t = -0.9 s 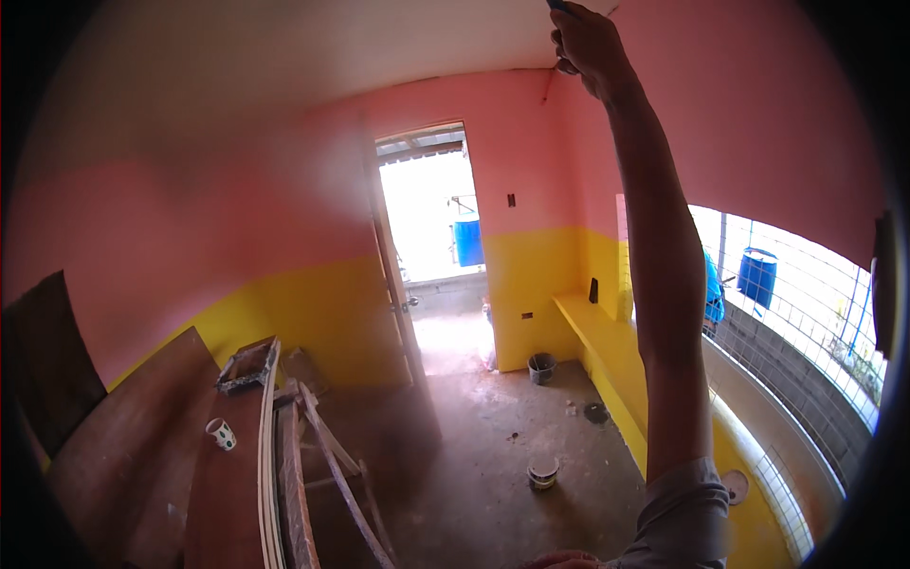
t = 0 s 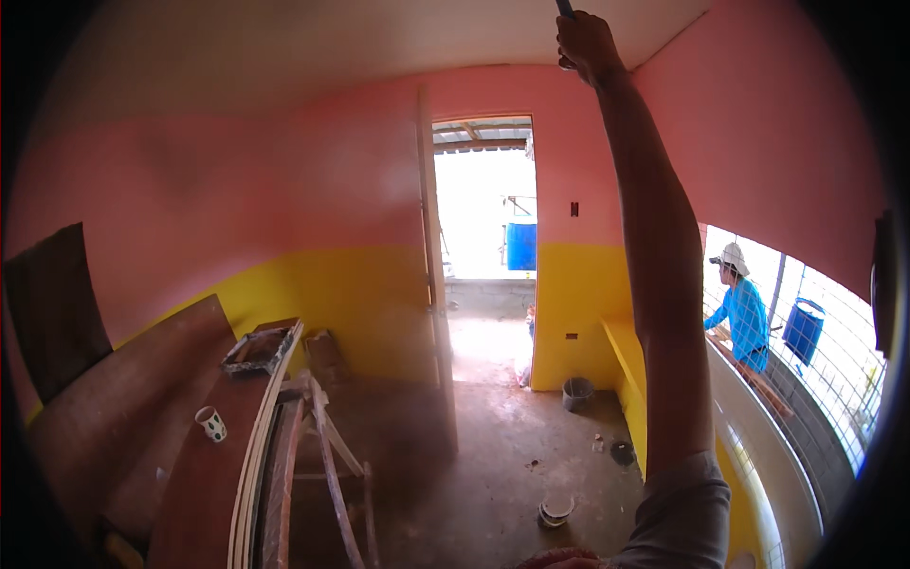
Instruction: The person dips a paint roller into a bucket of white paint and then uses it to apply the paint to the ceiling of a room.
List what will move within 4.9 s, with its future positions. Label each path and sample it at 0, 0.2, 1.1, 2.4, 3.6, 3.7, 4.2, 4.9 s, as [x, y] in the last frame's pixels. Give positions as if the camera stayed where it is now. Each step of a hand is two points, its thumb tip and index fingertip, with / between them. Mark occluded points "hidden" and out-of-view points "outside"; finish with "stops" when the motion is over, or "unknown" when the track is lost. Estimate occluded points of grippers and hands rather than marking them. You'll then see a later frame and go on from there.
paint roller with blue extension pole: [564, 7] [566, 9] [546, 26] [469, 21] [387, 32] [394, 26] [431, 21] [473, 16]
right hand: [562, 20]/[558, 26] [560, 19]/[563, 27] [548, 37]/[542, 33] [465, 38]/[466, 33] [392, 45]/[392, 49] [387, 42]/[386, 41] [436, 49]/[437, 54] [477, 38]/[482, 43]

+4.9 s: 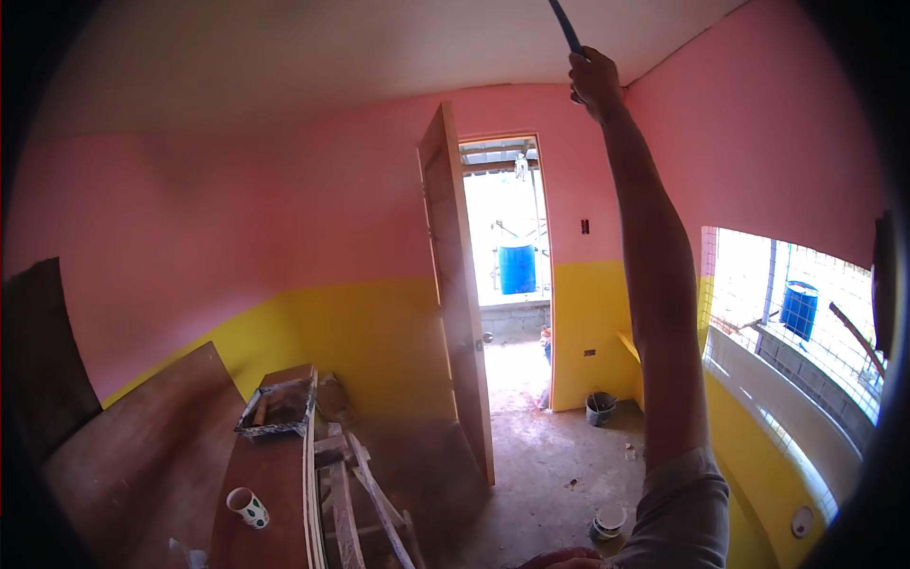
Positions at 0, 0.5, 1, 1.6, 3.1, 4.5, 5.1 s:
paint roller with blue extension pole: [566, 27] [597, 30] [689, 44] [683, 37] [748, 352] [636, 542] [634, 524]
left hand: outside outside outside outside [582, 518]/[582, 521] outside outside
right hand: [572, 51]/[571, 56] [607, 54]/[604, 60] [694, 58]/[688, 60] [686, 56]/[684, 60] [706, 487]/[704, 495] outside [654, 547]/[654, 545]

